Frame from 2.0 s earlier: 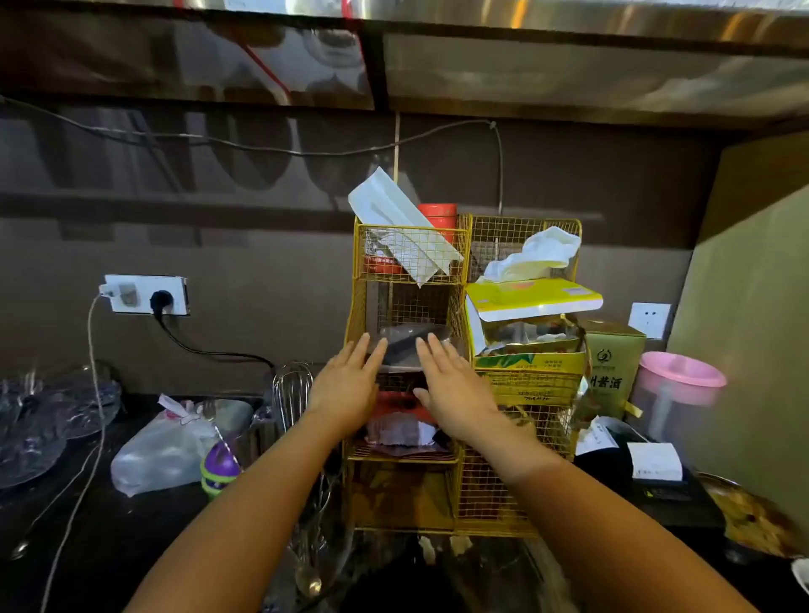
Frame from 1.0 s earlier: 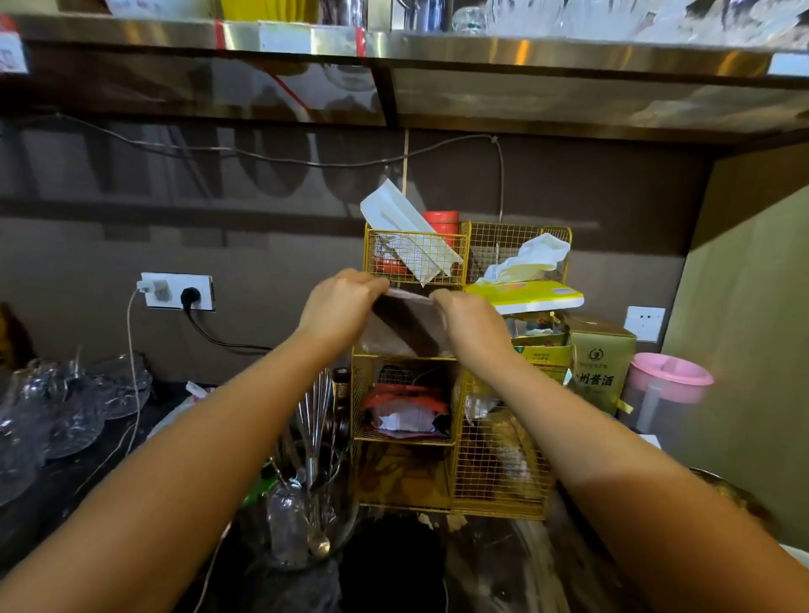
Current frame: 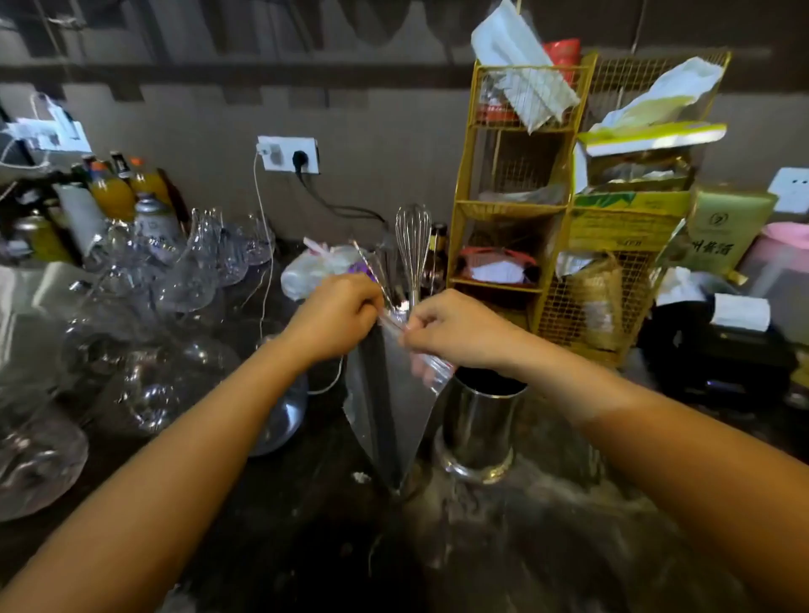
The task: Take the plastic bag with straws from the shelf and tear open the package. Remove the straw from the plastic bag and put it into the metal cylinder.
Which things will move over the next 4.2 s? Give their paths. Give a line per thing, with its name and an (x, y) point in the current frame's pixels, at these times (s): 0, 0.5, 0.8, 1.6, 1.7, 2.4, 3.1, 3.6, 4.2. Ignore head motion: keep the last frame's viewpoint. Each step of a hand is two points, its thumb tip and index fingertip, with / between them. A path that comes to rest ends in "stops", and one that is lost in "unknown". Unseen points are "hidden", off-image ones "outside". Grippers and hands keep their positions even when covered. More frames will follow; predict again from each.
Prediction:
clear plastic zip bag: (393, 398) (389, 472) (386, 458) (400, 468) (401, 468) (399, 456) (384, 424) (365, 390) (398, 382)
large bundle of black straws: (379, 398) (381, 465) (380, 463) (396, 485) (397, 485) (390, 465) (371, 432) (370, 388) (408, 384)
left hand: (367, 307)/(374, 315) (371, 382)/(381, 392) (373, 376)/(373, 381) (412, 392)/(414, 419) (411, 393)/(415, 418) (392, 395)/(399, 412) (327, 376)/(339, 382) (348, 343)/(365, 348) (425, 352)/(447, 324)
right hand: (401, 337)/(409, 353) (390, 413)/(404, 424) (383, 406)/(398, 425) (376, 429)/(398, 431) (375, 426)/(401, 430) (388, 391)/(409, 408) (437, 388)/(460, 392) (412, 366)/(402, 370) (413, 359)/(381, 349)

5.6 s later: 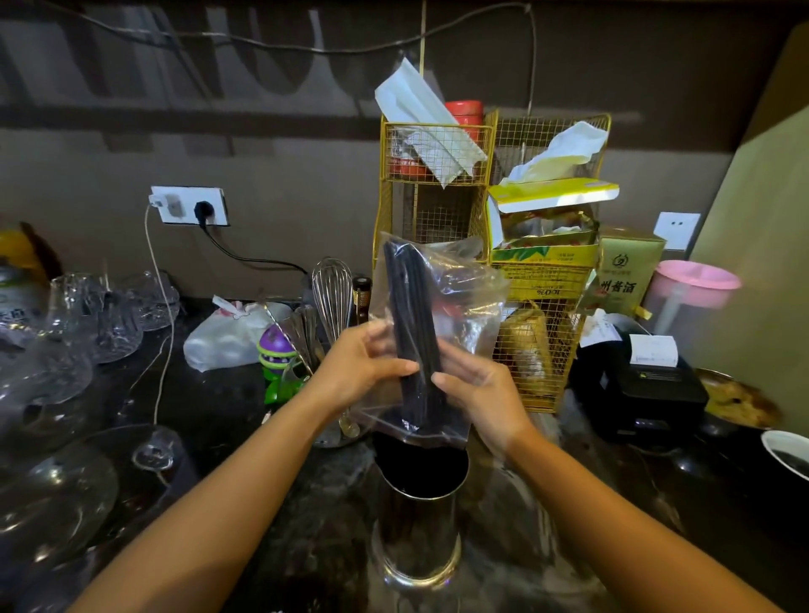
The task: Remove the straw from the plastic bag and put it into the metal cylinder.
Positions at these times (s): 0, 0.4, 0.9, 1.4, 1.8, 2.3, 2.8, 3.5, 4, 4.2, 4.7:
clear plastic zip bag: (432, 339) (436, 332) (439, 296) (441, 293) (438, 307) (429, 294) (332, 219) (233, 555) (274, 611) (296, 596) (296, 596)
large bundle of black straws: (416, 336) (421, 435) hidden hidden hidden hidden hidden hidden hidden hidden hidden
left hand: (416, 368)/(423, 335) (415, 357)/(424, 319) (415, 316)/(427, 294) (435, 319)/(439, 301) (431, 331)/(431, 313) (401, 321)/(406, 312) (286, 229)/(298, 236) (217, 538)/(213, 531) (264, 600)/(271, 546) (276, 599)/(276, 547) (281, 579)/(277, 527)
right hand: (429, 378)/(425, 338) (443, 357)/(436, 334) (455, 311)/(445, 299) (442, 305)/(439, 294) (432, 325)/(431, 314) (439, 307)/(441, 306) (390, 235)/(387, 240) (308, 522)/(303, 524) outside/(316, 552) outside/(324, 558) (299, 612)/(320, 539)

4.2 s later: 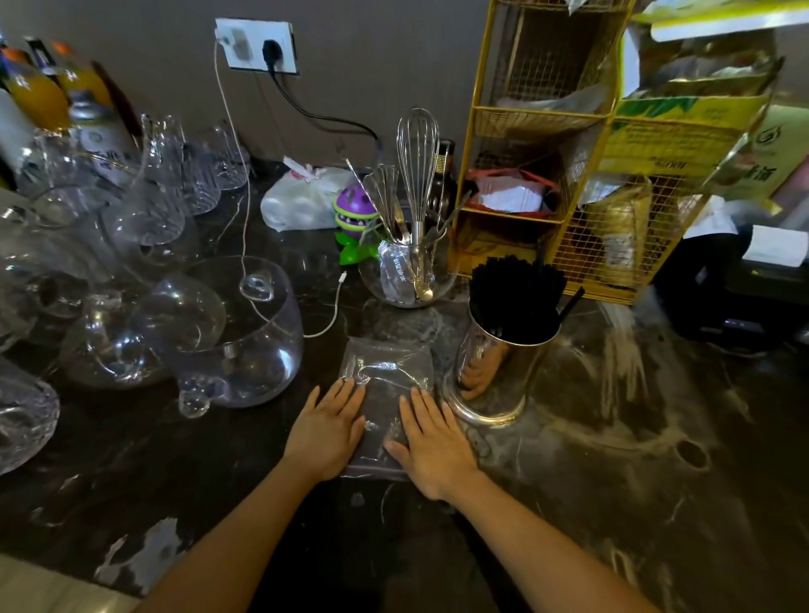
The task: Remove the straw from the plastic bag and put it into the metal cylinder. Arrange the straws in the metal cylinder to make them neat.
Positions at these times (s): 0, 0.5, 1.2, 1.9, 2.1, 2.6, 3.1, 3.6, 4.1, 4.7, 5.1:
small bunch of black straws: hidden hidden hidden (552, 279) (551, 280) (572, 281) (611, 244) (763, 126) (636, 123) (604, 159) (589, 242)
left hand: (363, 413)/(361, 377) (368, 399)/(362, 361) (540, 245)/(546, 202) (550, 273)/(557, 267) (552, 275)/(559, 271) (583, 256)/(580, 255) (596, 192)/(599, 192) (725, 226)/(724, 240) (674, 94)/(693, 90) (627, 175)/(650, 191) (598, 256)/(605, 269)
right hand: (386, 436)/(402, 391) (388, 421)/(403, 374) (566, 256)/(586, 186) (541, 290)/(543, 278) (537, 290)/(541, 276) (548, 262)/(565, 273) (608, 200)/(632, 212) outside (738, 178)/(758, 168) (641, 176)/(677, 125) (575, 184)/(653, 64)

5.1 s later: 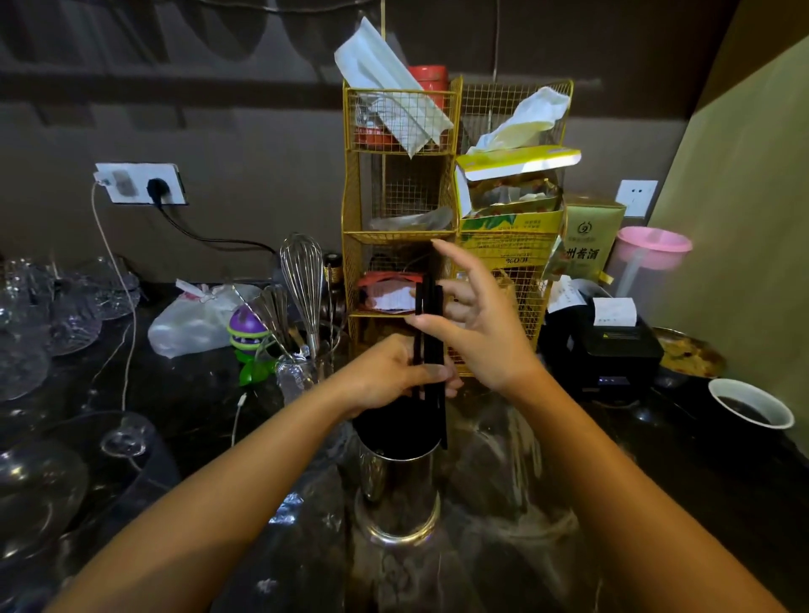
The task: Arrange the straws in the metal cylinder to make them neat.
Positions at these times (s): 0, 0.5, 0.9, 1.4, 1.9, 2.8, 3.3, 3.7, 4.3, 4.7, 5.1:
small bunch of black straws: (432, 361) (429, 347) (438, 379) hidden hidden hidden hidden hidden hidden hidden hidden
small bunch of black straws: hidden hidden hidden hidden hidden (389, 421) (426, 379) (482, 259) (382, 251) (381, 253) (420, 302)
left hand: (451, 367)/(461, 377) (449, 369)/(448, 378) (443, 396)/(432, 362) (415, 398)/(417, 360) (373, 400)/(381, 383) (388, 420)/(391, 406) (435, 345)/(432, 335) (433, 248)/(436, 257) (383, 233)/(400, 238) (389, 230)/(400, 227) (433, 307)/(446, 299)
right hand: (406, 316)/(429, 231) (407, 320)/(413, 253) (422, 363)/(418, 339) (417, 407)/(414, 363) (397, 429)/(404, 394) (378, 431)/(380, 424) (413, 360)/(416, 359) (538, 200)/(545, 201) (464, 296)/(466, 291) (413, 338)/(412, 335) (413, 234)/(435, 133)

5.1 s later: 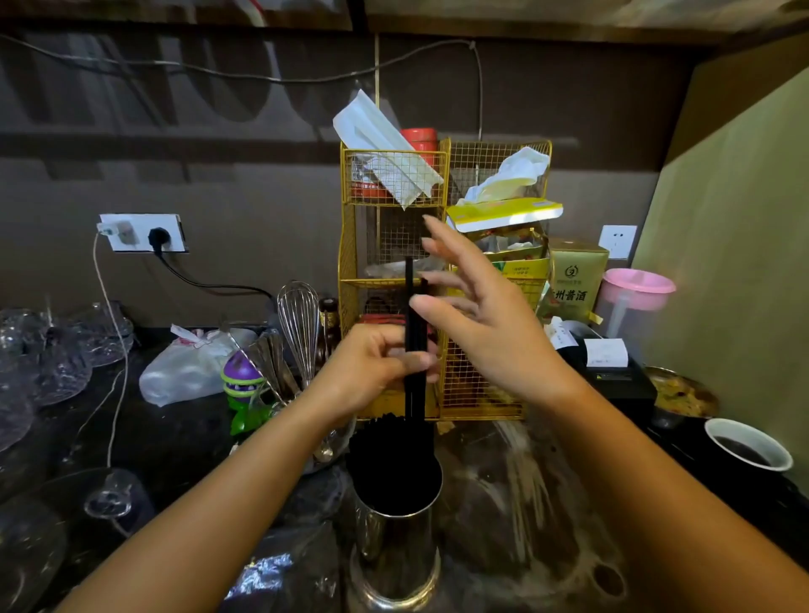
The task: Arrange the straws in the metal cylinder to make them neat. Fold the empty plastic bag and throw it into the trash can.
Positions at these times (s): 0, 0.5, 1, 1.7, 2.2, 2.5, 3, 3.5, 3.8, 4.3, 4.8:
clear plastic zip bag: (281, 575) (281, 575) (281, 575) (281, 575) (281, 575) (281, 575) outside outside outside outside outside
small bunch of black straws: (416, 354) (418, 412) hidden hidden hidden hidden hidden hidden hidden hidden hidden
left hand: (429, 358)/(440, 351) (430, 444)/(410, 437) (417, 462)/(401, 390) (361, 425)/(349, 364) outside/(199, 538) outside outside outside outside outside outside
right hand: (408, 293)/(427, 207) (404, 388)/(391, 347) (404, 463)/(397, 431) (357, 443)/(375, 369) outside/(261, 528) outside/(315, 596) outside outside outside/(325, 605) outside outside

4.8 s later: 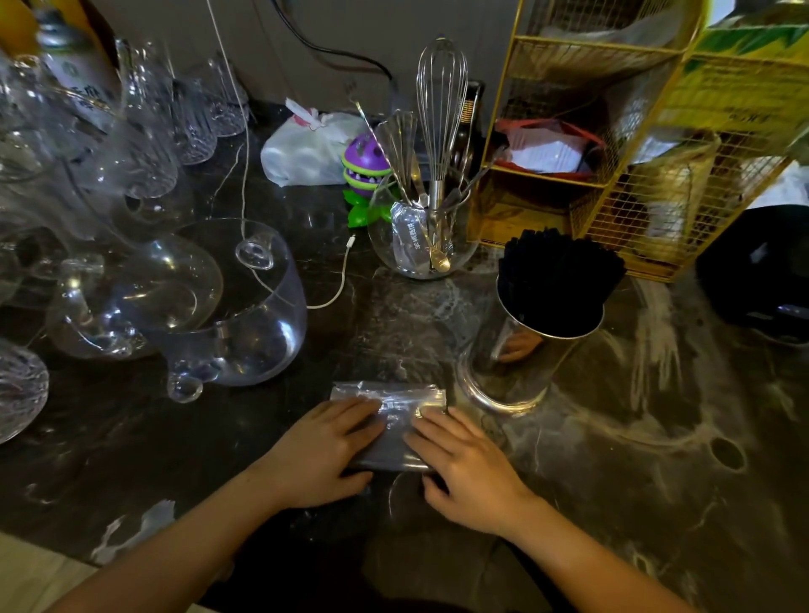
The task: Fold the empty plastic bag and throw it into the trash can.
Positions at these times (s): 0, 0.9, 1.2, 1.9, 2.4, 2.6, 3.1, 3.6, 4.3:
clear plastic zip bag: (391, 427) (383, 425) (381, 428) (408, 456) outside outside outside outside outside
left hand: (373, 479)/(388, 413) (365, 412)/(358, 418) (363, 425)/(379, 390) (384, 458)/(395, 458) outside outside outside outside outside
right hand: (421, 487)/(405, 443) (416, 409)/(417, 393) (411, 419)/(417, 398) (431, 468)/(438, 452) outside outside outside outside outside

